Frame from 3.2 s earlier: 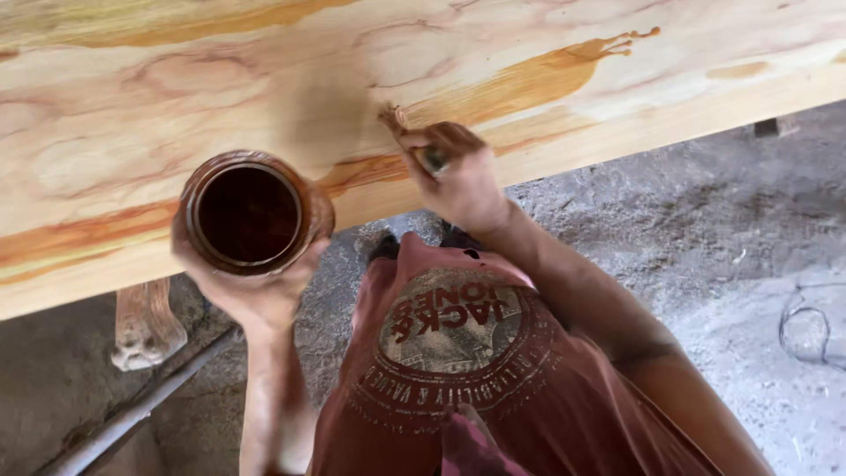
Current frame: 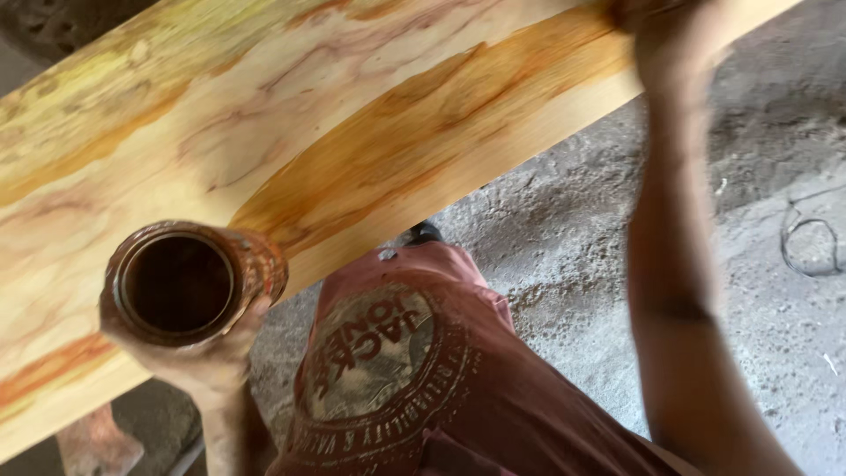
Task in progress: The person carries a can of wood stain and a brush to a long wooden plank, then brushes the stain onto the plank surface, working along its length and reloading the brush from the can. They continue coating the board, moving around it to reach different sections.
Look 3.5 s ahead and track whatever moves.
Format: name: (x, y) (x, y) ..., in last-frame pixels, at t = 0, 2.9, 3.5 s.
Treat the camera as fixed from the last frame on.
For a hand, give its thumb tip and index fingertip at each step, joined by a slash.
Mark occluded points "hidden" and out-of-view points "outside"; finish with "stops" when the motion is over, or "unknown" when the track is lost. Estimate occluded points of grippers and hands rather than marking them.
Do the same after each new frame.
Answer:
open can of wood stain: (196, 280) (277, 405) (260, 399)
small paint brush: (621, 13) (671, 64) (661, 43)
left hand: (263, 294)/(115, 278) (345, 409)/(214, 413) (324, 401)/(198, 408)
right hand: outside/(637, 7) (709, 20)/(694, 25) (697, 31)/(701, 35)

